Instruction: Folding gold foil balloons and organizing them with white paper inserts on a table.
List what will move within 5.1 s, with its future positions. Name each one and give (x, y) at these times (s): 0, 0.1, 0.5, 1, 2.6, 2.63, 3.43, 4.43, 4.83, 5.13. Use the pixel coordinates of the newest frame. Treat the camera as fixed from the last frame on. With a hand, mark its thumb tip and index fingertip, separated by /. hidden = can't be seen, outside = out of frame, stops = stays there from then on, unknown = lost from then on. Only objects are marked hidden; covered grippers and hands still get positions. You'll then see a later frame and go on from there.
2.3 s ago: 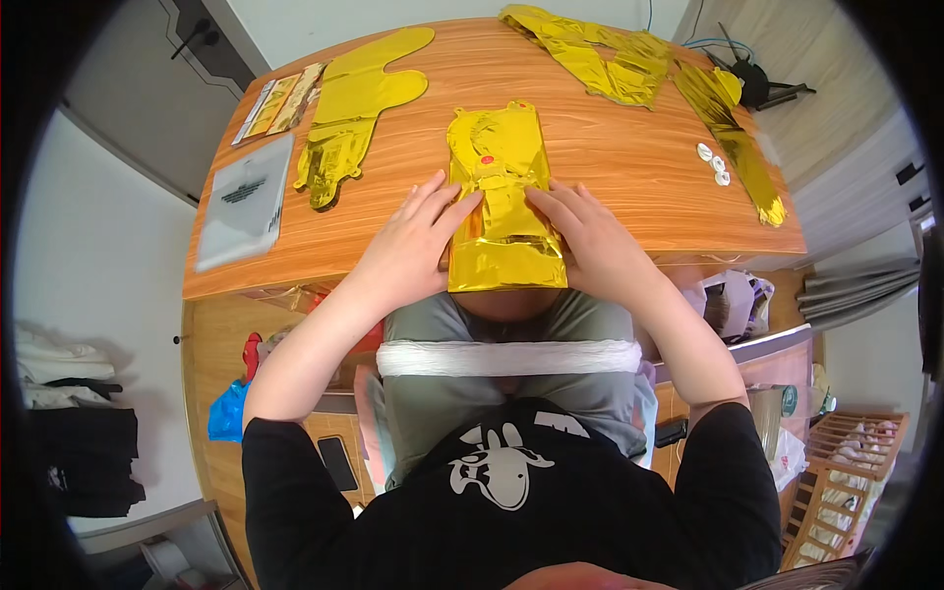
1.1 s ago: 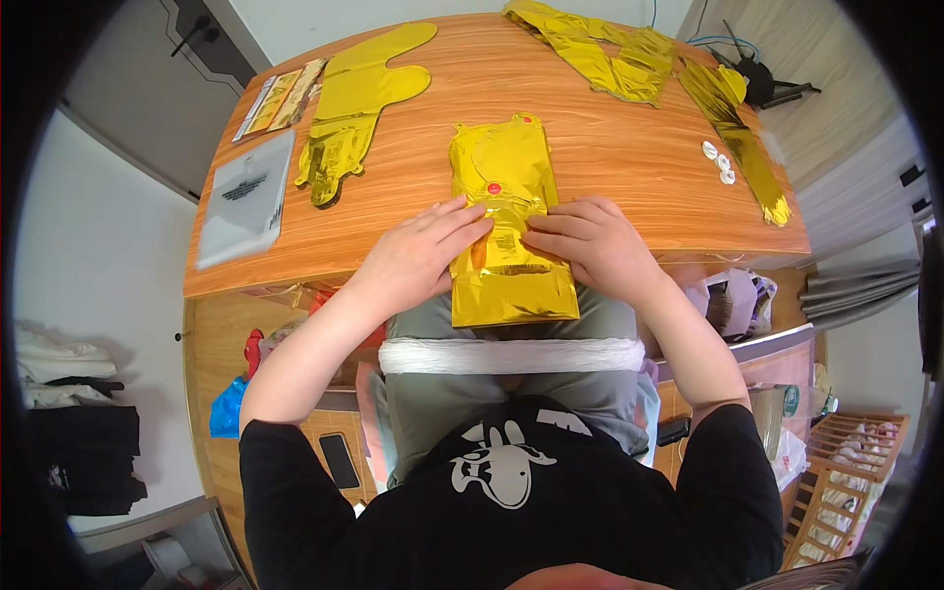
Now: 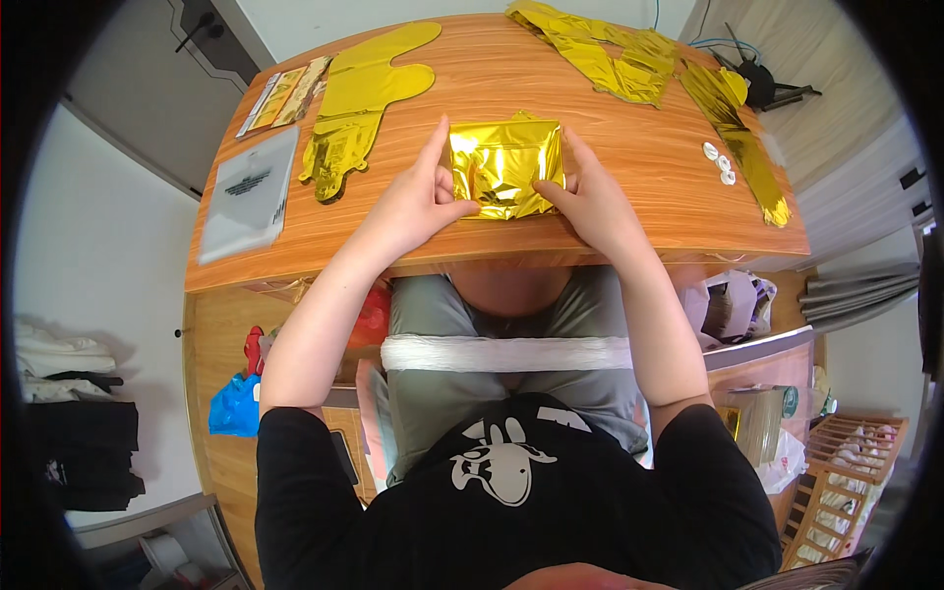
left hand: (470, 206)/(438, 122) (471, 205)/(440, 121) (462, 206)/(451, 162) (465, 214)/(448, 186) (534, 211)/(524, 148) (534, 211)/(524, 149) unknown
right hand: (541, 189)/(569, 135) (543, 186)/(572, 130) (544, 184)/(573, 131) (547, 183)/(573, 129) (566, 202)/(584, 150) (566, 203)/(584, 151) (559, 212)/(551, 144) (556, 217)/(543, 145) unknown

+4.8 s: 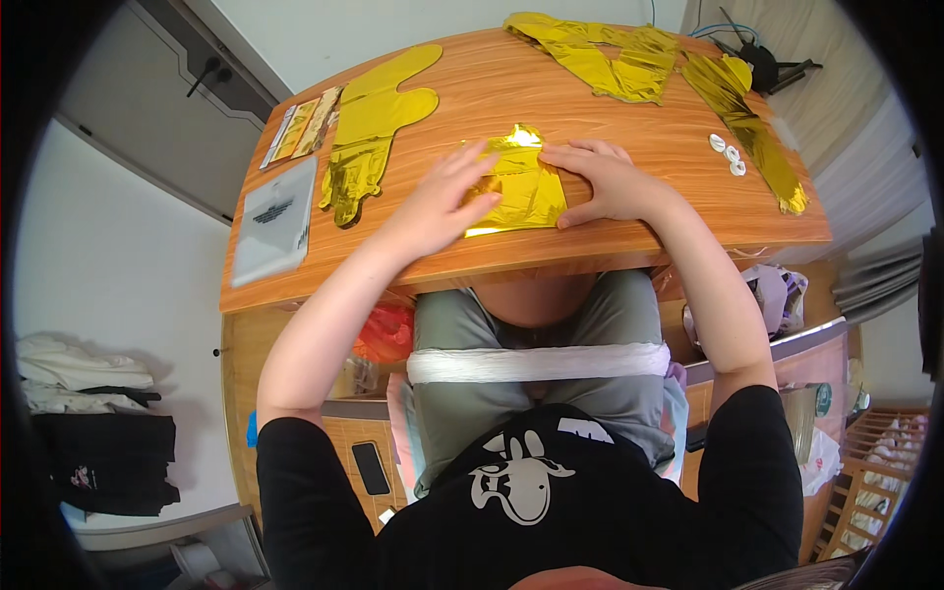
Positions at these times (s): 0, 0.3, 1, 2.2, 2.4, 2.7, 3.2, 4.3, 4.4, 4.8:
gold foil balloon with red valve: (513, 186) (511, 182) (512, 180) (508, 213) (510, 209) (530, 206) hidden (541, 212) stops
left hand: (497, 205)/(492, 150) (534, 216)/(535, 163) (532, 228)/(525, 154) (484, 197)/(493, 130) (499, 175)/(505, 111) (522, 189)/(532, 145) unknown

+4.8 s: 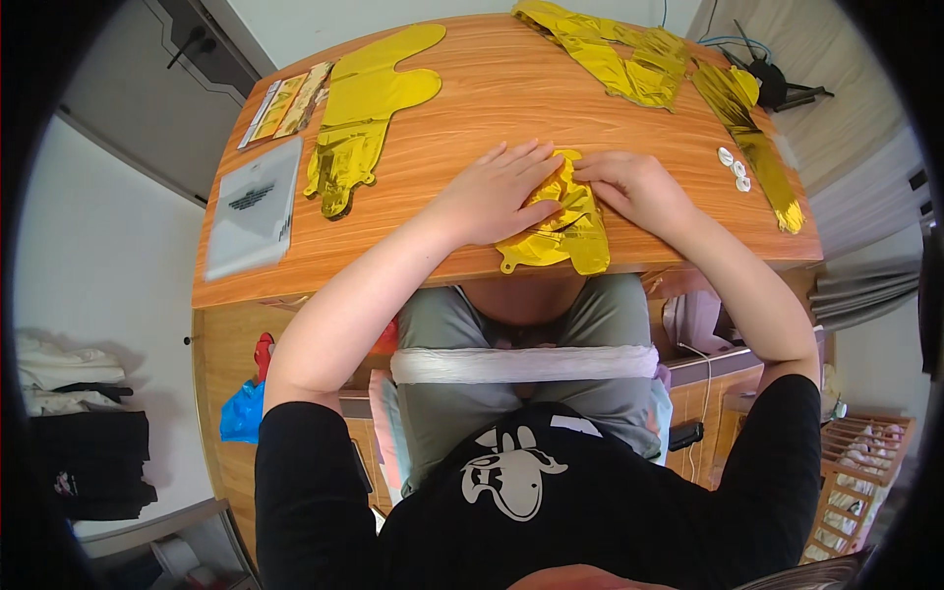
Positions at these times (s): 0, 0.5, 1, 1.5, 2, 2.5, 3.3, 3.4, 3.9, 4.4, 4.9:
right hand: (595, 188)/(582, 177) (598, 194)/(584, 182) (596, 194)/(583, 185) (607, 222)/(585, 206) (609, 224)/(588, 210) (569, 190)/(562, 183) (574, 208)/(571, 180) (577, 214)/(570, 183) (568, 206)/(570, 197) (571, 203)/(570, 177) (615, 251)/(619, 213)

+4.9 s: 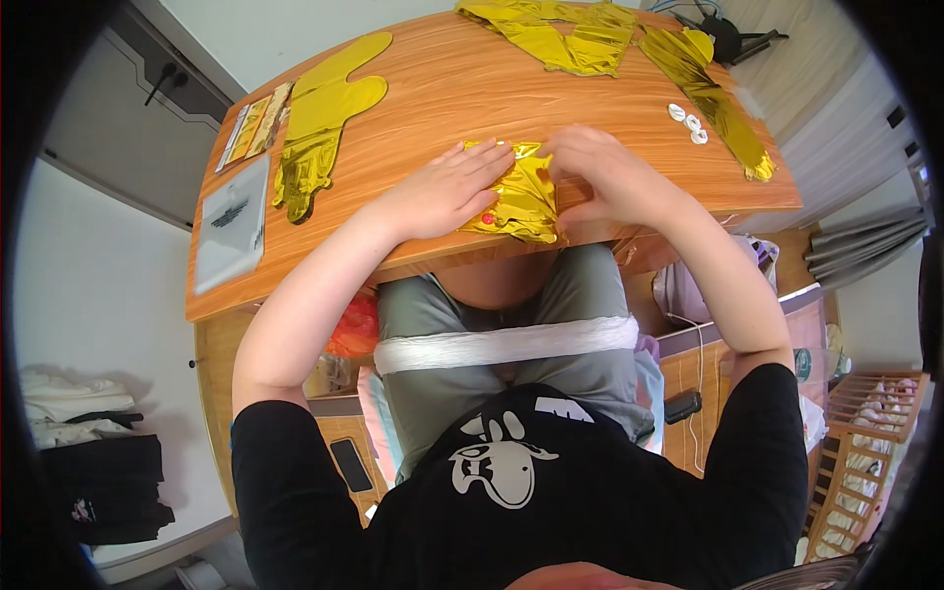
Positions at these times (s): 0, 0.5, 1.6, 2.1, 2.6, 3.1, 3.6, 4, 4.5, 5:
right hand: (566, 219)/(562, 180) (569, 228)/(552, 214) (520, 176)/(524, 171) (512, 173)/(516, 166) (509, 174)/(512, 166) (507, 175)/(504, 148) (530, 205)/(514, 176) (495, 229)/(495, 207) (507, 210)/(494, 193) (511, 191)/(501, 157)

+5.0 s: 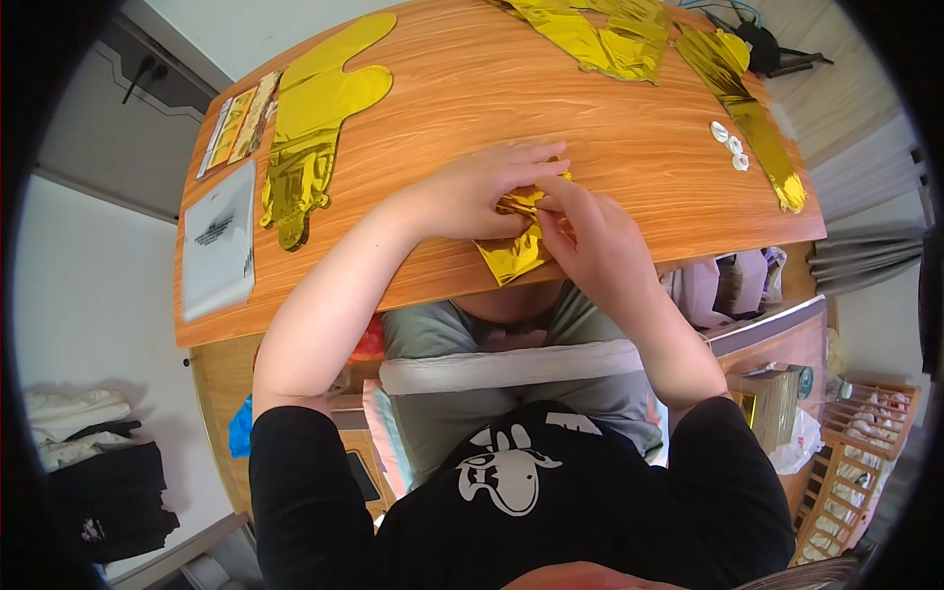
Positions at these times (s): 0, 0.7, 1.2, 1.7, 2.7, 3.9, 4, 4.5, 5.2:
gold foil balloon with red valve: (525, 220) (530, 221) (528, 209) (511, 203) (515, 193) stops
left hand: (519, 218)/(569, 165) (532, 201)/(562, 168) (523, 182)/(546, 128) (483, 181)/(477, 163) (479, 161)/(451, 119) (468, 205)/(448, 175) (459, 211)/(446, 181) (453, 221)/(439, 190) (468, 209)/(475, 188)
right hand: (544, 221)/(538, 184) (555, 192)/(554, 151) (557, 186)/(554, 168) (534, 192)/(536, 177) (532, 172)/(541, 166) (527, 182)/(532, 169) (527, 183)/(529, 171) (531, 185)/(526, 167) (521, 197)/(525, 175)

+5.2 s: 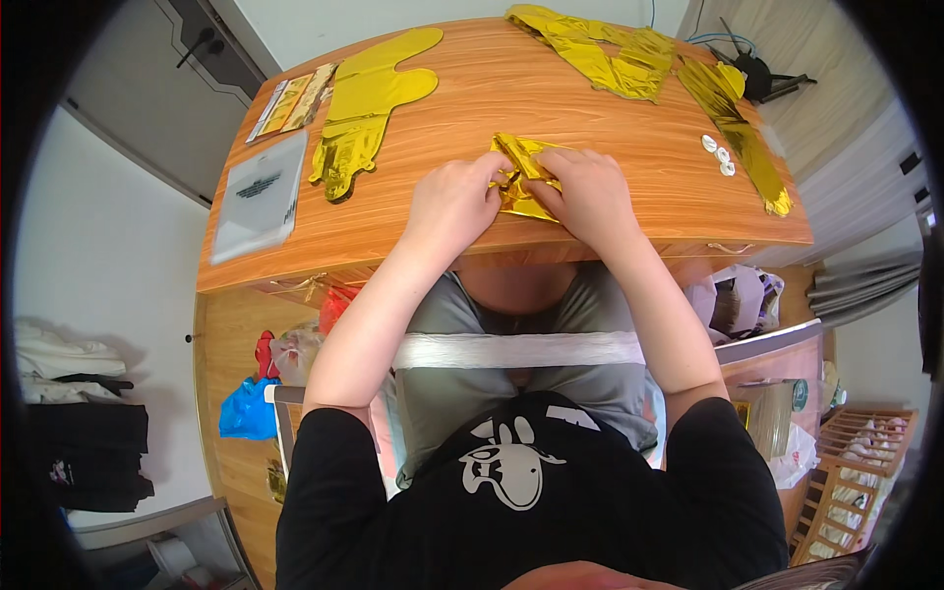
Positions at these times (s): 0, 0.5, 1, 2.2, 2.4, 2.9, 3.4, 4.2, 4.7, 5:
gold foil balloon with red valve: (531, 178) (522, 174) (525, 175) (524, 176) (530, 178) (530, 176) (541, 178) (533, 178) (552, 195) (548, 191)
left hand: (493, 186)/(500, 169) (495, 195)/(493, 167) (481, 221)/(476, 200) (497, 187)/(509, 152) (497, 191)/(511, 152) (523, 195)/(548, 150) (532, 204)/(544, 153) (411, 87)/(428, 69) (365, 451)/(335, 441) (380, 460)/(349, 458)
right hand: (538, 180)/(543, 164) (513, 164)/(514, 151) (517, 180)/(495, 176) (522, 177)/(528, 174) (529, 186)/(527, 178) (537, 193)/(526, 174) (612, 166)/(602, 147) (515, 251)/(507, 202) (556, 253)/(537, 228) (559, 236)/(542, 217)

